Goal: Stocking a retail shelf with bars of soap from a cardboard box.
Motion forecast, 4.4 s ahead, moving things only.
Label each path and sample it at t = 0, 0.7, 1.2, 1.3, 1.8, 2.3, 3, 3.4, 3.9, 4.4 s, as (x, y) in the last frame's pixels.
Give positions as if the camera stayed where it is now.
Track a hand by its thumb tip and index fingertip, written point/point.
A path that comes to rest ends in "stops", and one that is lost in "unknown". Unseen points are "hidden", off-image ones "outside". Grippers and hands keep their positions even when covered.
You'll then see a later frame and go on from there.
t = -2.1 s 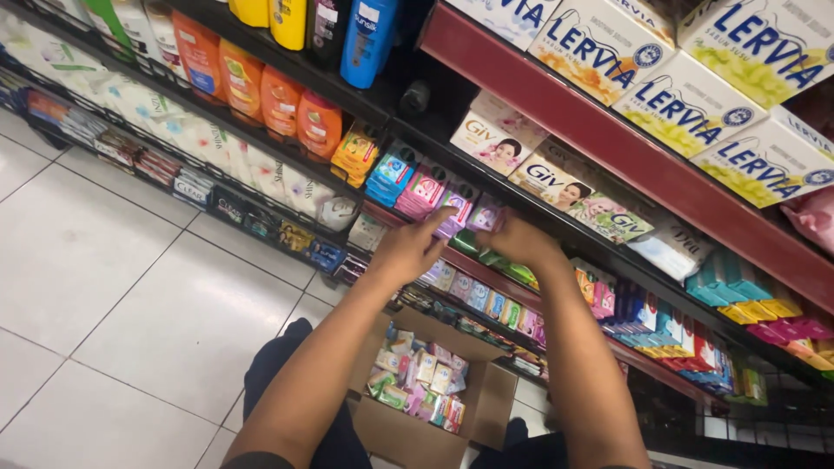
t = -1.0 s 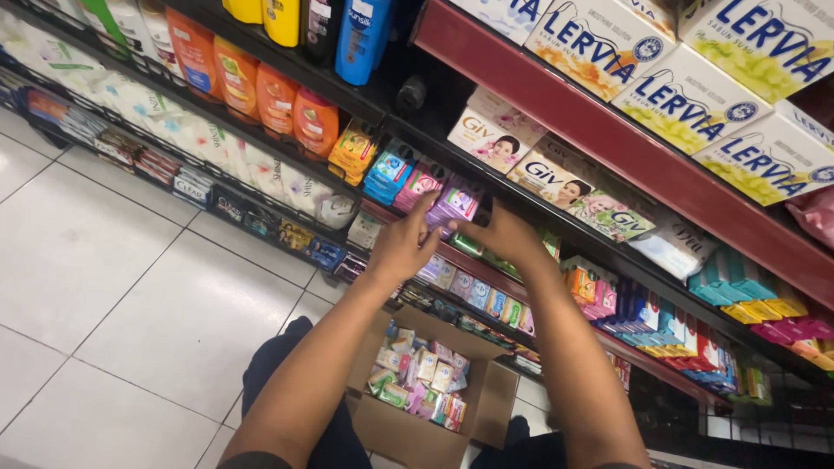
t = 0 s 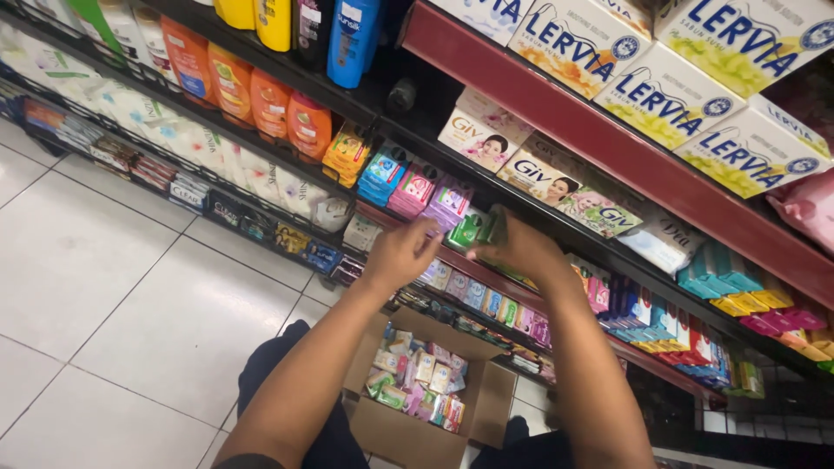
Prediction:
green and white soap box: (493, 228) (499, 224) (505, 245) (507, 244) (490, 242) (479, 238) (478, 226) stops
left hand: (439, 238)/(435, 224) (454, 251)/(466, 237) (456, 248)/(466, 233) (457, 247)/(467, 231) (456, 247)/(462, 230) (468, 246)/(463, 251) (454, 238)/(445, 247) (454, 241)/(446, 248) (462, 254)/(455, 254) (490, 289)/(491, 281)
right hand: (468, 258)/(494, 213) (486, 251)/(505, 218) (484, 266)/(511, 220) (486, 265)/(514, 220) (472, 271)/(509, 241) (469, 271)/(500, 230) (475, 253)/(496, 209) (473, 256)/(487, 203) (485, 289)/(490, 267) (518, 396)/(519, 385)

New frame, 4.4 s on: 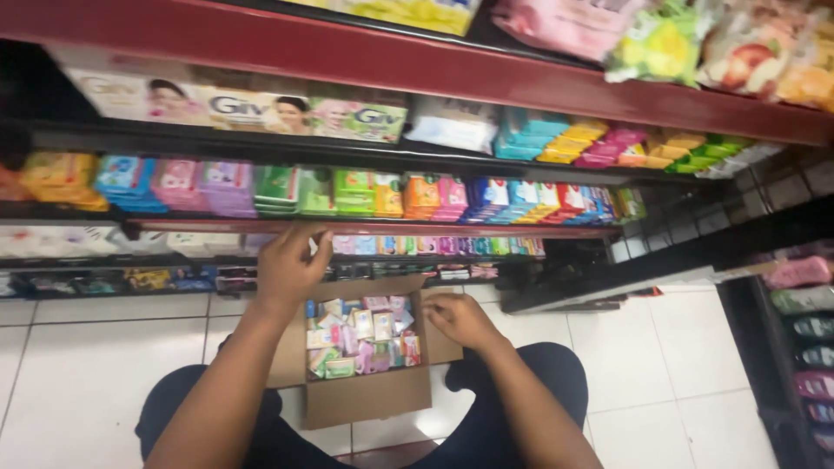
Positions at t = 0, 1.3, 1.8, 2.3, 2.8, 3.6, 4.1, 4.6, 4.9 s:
left hand: (330, 238)/(325, 229) (296, 199)/(289, 174) (294, 197)/(282, 173) (267, 162)/(263, 147) (244, 151)/(227, 138) (299, 191)/(299, 182) (299, 186)/(295, 177) (293, 178)/(278, 170) (257, 206)/(259, 198)
right hand: (427, 314)/(426, 303) (428, 333)/(423, 308) (429, 333)/(423, 306) (425, 331)/(420, 309) stops

